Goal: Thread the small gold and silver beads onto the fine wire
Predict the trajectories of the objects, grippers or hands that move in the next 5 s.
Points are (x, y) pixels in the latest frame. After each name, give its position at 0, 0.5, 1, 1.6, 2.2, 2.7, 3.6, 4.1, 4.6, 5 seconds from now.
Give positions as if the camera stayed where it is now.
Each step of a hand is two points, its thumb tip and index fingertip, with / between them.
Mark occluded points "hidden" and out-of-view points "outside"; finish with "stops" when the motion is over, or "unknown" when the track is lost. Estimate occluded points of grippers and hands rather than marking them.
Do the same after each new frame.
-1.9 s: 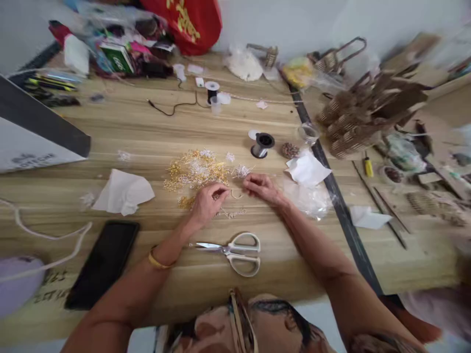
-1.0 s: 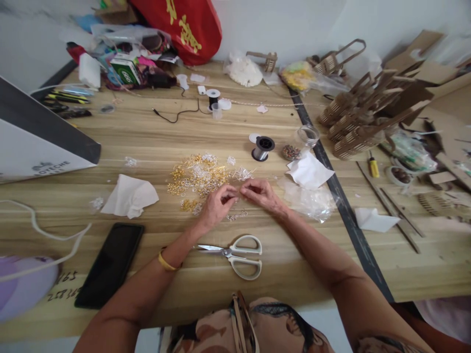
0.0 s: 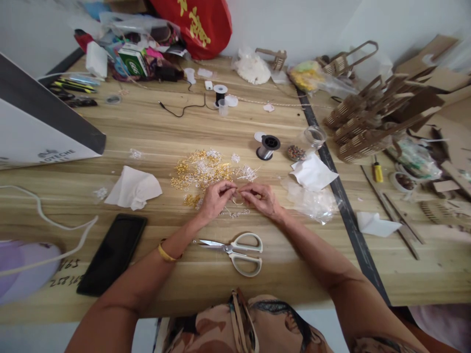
left hand: (236, 190)/(237, 190) (240, 191)/(238, 195) (238, 190)/(236, 194) (238, 189)/(240, 193) (233, 190)/(234, 192) (233, 189)/(232, 191) (229, 197)/(229, 201) (225, 195)/(225, 198) (220, 199)/(219, 201) (217, 191)/(217, 193)

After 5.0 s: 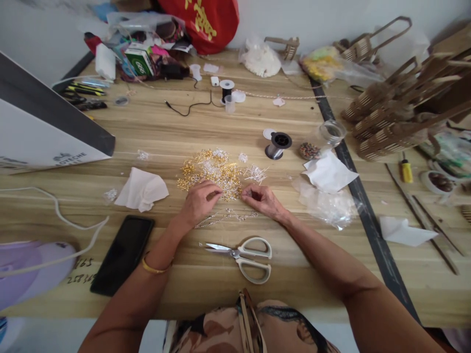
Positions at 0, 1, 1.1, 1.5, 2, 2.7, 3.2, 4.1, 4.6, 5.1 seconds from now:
left hand: (223, 193)/(224, 195) (215, 189)/(215, 192) (207, 181)/(210, 182) (197, 174)/(202, 167) (224, 193)/(216, 174) (219, 188)/(207, 170) (227, 197)/(216, 178) (232, 201)/(224, 182) (227, 189)/(217, 171) (238, 203)/(232, 181)

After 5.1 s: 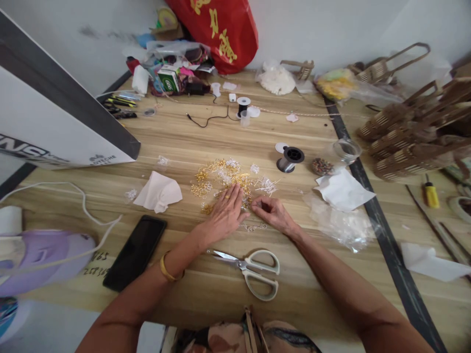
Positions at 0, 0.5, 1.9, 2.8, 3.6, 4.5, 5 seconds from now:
left hand: (248, 213)/(243, 191) (244, 197)/(235, 177) (252, 206)/(256, 186) (256, 210)/(257, 185) (237, 208)/(236, 203) (219, 209)/(218, 212) (217, 212)/(218, 214)

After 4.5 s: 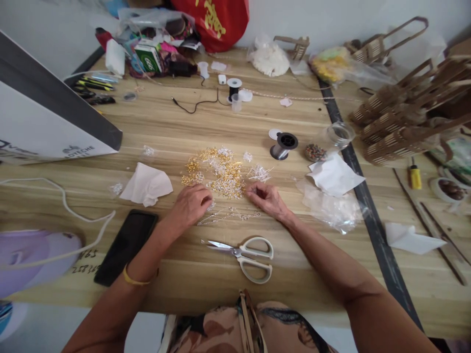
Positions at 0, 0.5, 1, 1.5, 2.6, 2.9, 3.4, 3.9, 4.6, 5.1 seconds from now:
left hand: (212, 200)/(211, 203) (210, 203)/(211, 205) (214, 195)/(215, 191) (230, 204)/(224, 183) (235, 189)/(241, 182) (233, 188)/(237, 186) (233, 190)/(235, 189) (234, 197)/(235, 197) (232, 196)/(228, 190) (229, 190)/(230, 193)
right hand: (247, 195)/(248, 197) (247, 195)/(248, 197) (247, 195)/(249, 197) (247, 195)/(248, 198) (246, 192)/(248, 195) (245, 186)/(247, 189) (245, 189)/(247, 192) stops

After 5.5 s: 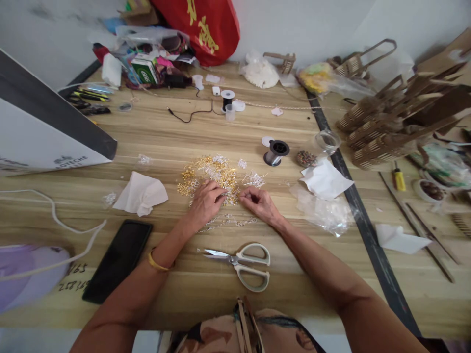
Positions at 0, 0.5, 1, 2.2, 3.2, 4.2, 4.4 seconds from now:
fine beading wire: (238, 198) (239, 197) (239, 198) (247, 188) (247, 191) stops
right hand: (240, 199)/(242, 201) (241, 200)/(242, 202) (241, 200)/(242, 202) (251, 187)/(251, 191) (249, 189)/(250, 193) (247, 190)/(249, 194) (246, 191)/(248, 194)

